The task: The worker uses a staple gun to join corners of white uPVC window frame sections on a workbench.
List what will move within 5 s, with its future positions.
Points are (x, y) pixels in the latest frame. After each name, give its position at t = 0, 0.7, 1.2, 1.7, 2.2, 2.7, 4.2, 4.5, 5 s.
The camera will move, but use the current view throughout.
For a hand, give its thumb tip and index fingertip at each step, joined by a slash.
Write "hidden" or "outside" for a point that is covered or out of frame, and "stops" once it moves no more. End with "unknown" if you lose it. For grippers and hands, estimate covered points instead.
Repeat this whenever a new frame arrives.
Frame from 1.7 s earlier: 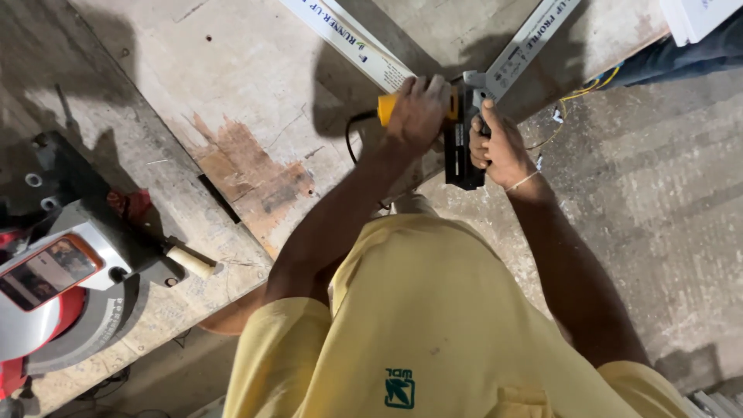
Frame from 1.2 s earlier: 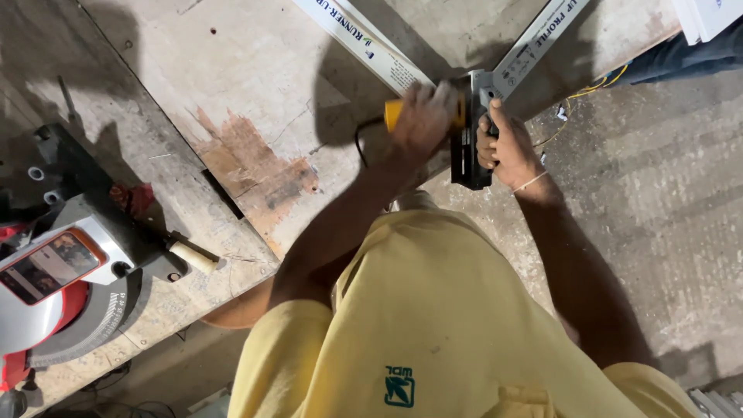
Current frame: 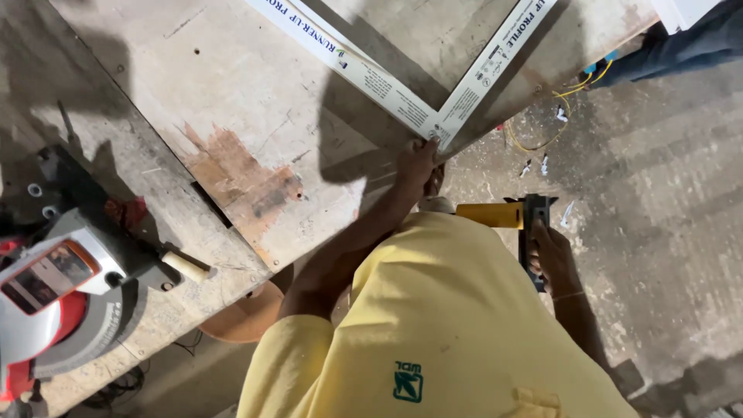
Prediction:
yellow and grey power tool (staple gun): (525, 223) (523, 203) (513, 194) (518, 171) (509, 162) (490, 160) (373, 121) (387, 128) (371, 117)
white uPVC window frame: (418, 46) (183, 49) (219, 0) (220, 2) (239, 8) (270, 39) (295, 105) stops
left hand: (438, 138)/(435, 151) (91, 250)/(79, 264) (313, 105)/(211, 38) (360, 175)/(343, 121) (400, 119)/(378, 68) (374, 150)/(343, 129) (385, 134)/(338, 116) (414, 142)/(375, 131) (368, 121)/(339, 108)
right hand: (537, 221)/(530, 240) (523, 203)/(525, 218) (520, 195)/(516, 211) (525, 174)/(520, 189) (519, 172)/(518, 193) (510, 173)/(521, 192) (364, 96)/(384, 111) stops

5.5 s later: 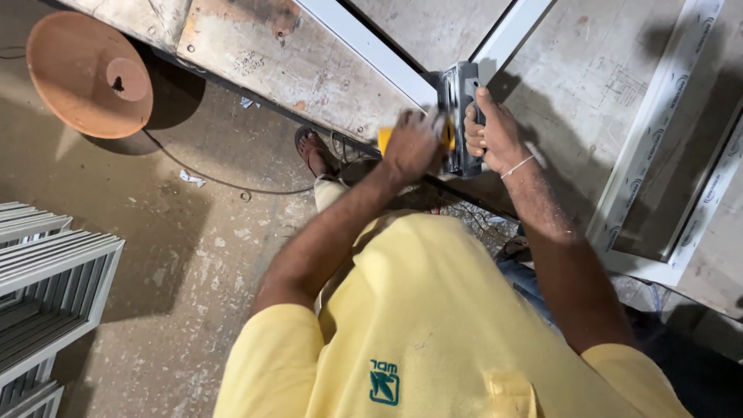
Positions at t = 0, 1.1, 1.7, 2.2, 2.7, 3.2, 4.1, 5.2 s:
yellow and grey power tool (staple gun): (455, 125) (460, 109) (494, 229) (482, 147) (461, 103) (465, 131) (472, 113) (475, 214)
white uPVC window frame: (430, 28) (430, 28) (408, 32) (434, 26) (439, 28) (439, 28) (439, 28) outside
left hand: (440, 154)/(439, 116) (445, 116)/(431, 72) (416, 133)/(433, 116) (427, 115)/(415, 88) (444, 104)/(411, 92) (454, 177)/(447, 142) (447, 112)/(433, 71) (448, 133)/(469, 117)
right hand: (483, 89)/(472, 116) (488, 105)/(471, 129) (500, 241)/(492, 256) (512, 153)/(495, 174) (490, 85)/(479, 110) (491, 87)/(480, 113) (495, 110)/(481, 133) (485, 229)/(472, 247)

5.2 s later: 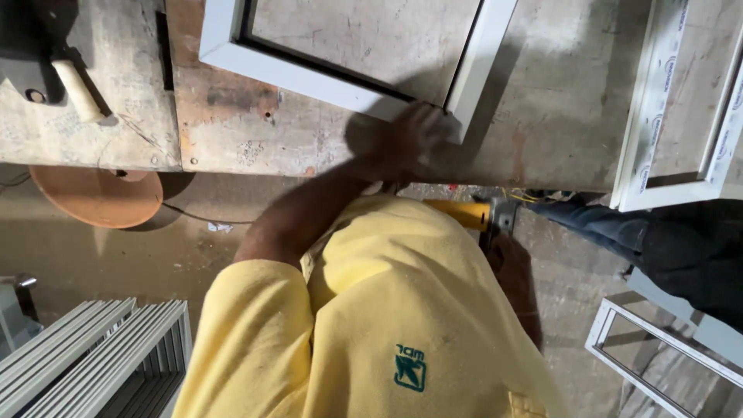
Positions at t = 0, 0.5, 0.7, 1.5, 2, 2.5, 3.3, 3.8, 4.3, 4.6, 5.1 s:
yellow and grey power tool (staple gun): (488, 218) (421, 115) (401, 101) (417, 122) (411, 105) (444, 127) (474, 231) (464, 242) (457, 190) (449, 130) (450, 124)
white uPVC window frame: (362, 41) (376, 61) (373, 81) (373, 81) (373, 81) (365, 68) (363, 6) (446, 1) (454, 23) (452, 38) (453, 47)
left hand: (433, 145)/(447, 123) (343, 99)/(326, 78) (344, 97)/(320, 75) (417, 162)/(407, 133) (400, 117)/(392, 91) (386, 97)/(361, 68) (304, 120)/(288, 69) (453, 134)/(448, 112) (389, 108)/(398, 65) (403, 94)/(406, 46) (419, 60)/(394, 23)
right hand: (503, 231)/(496, 252) (451, 106)/(446, 130) (421, 80)/(421, 104) (428, 80)/(430, 105) (432, 77)/(432, 104) (476, 123)/(470, 144) (497, 236)/(492, 258) (483, 251)/(469, 266) (480, 205)/(465, 226) (484, 142)/(461, 156) (487, 122)/(468, 142)

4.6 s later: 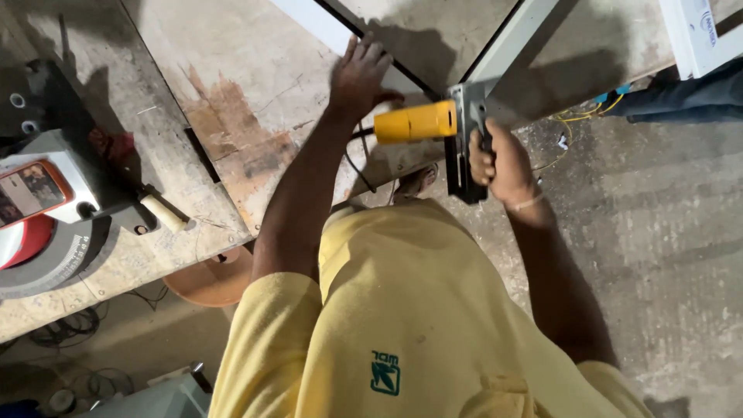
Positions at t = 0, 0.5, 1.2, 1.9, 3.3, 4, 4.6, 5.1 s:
yellow and grey power tool (staple gun): (454, 125) (459, 112) (445, 123) (446, 120) (437, 108) (437, 112) (441, 117) (530, 234)
white uPVC window frame: (424, 29) (428, 38) (428, 38) (428, 38) (428, 38) (428, 38) (428, 38) (420, 58)
left hand: (403, 101)/(387, 55) (400, 69)/(366, 42) (440, 159)/(439, 120) (435, 135)/(438, 101) (419, 104)/(427, 71) (423, 119)/(428, 86) (428, 108)/(414, 78) (435, 140)/(429, 154)
right hand: (494, 122)/(478, 145) (495, 93)/(485, 120) (470, 80)/(461, 107) (472, 84)/(462, 112) (466, 88)/(457, 114) (466, 89)/(458, 116) (471, 113)/(460, 136) (549, 237)/(541, 255)

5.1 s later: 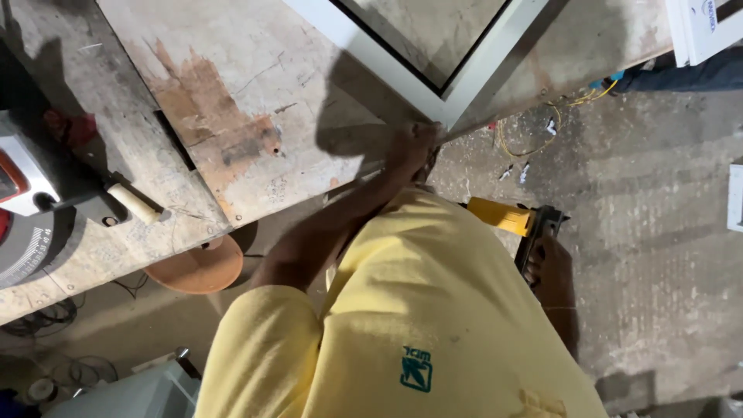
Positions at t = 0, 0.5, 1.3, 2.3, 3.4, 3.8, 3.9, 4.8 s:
yellow and grey power tool (staple gun): (528, 225) (552, 208) (535, 192) (513, 139) (494, 168) (507, 180) (510, 185) (519, 182)
white uPVC window frame: (424, 35) (423, 47) (307, 6) (329, 36) (293, 9) outside outside outside
left hand: (436, 125)/(428, 139) (422, 151)/(424, 147) (273, 172)/(236, 179) (277, 168)/(275, 167) (266, 173)/(268, 178) (197, 162)/(191, 145) (154, 163)/(143, 132) (396, 91)/(440, 56)
right hand: (547, 229)/(538, 247) (556, 213)/(555, 228) (550, 196)/(541, 203) (505, 187)/(508, 178) (498, 185)/(500, 178) (511, 185)/(511, 203) (513, 187)/(512, 204) (518, 198)/(517, 196)

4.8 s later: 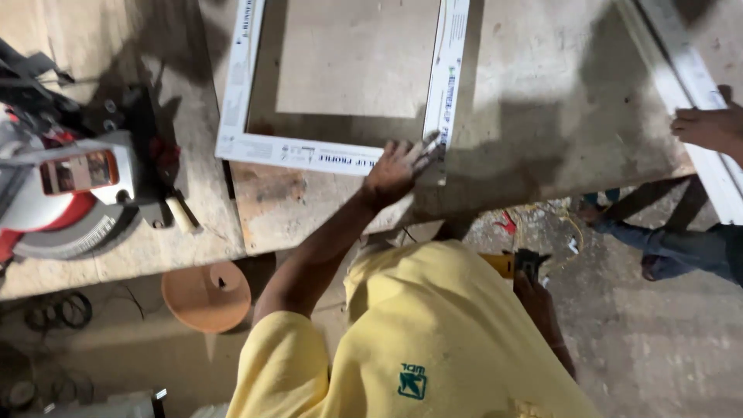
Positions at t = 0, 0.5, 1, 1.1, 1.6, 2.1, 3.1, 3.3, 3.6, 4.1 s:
yellow and grey power tool (staple gun): (517, 267) (442, 166) (444, 185) (464, 201) (504, 232) (480, 194) (500, 222) (531, 263) (535, 266) (535, 291)
white uPVC window frame: (346, 67) (339, 104) (374, 82) (374, 80) (356, 42) (372, 58) (397, 45) (396, 42) (386, 3) outside
left hand: (405, 169)/(440, 147) (351, 171)/(347, 155) (355, 172)/(340, 151) (354, 172)/(342, 150) (391, 168)/(375, 135) (434, 206)/(420, 181) (326, 145)/(286, 119) (328, 152)/(290, 120) (331, 171)/(297, 146) (451, 117)/(424, 83)
right hand: (515, 282)/(515, 281) (470, 160)/(472, 187) (469, 177)/(471, 197) (489, 194)/(488, 213) (530, 239)/(523, 257) (516, 192)/(498, 212) (528, 222)/(522, 246) (549, 268)/(542, 288) (545, 282)/(528, 287) (545, 303)/(527, 316)

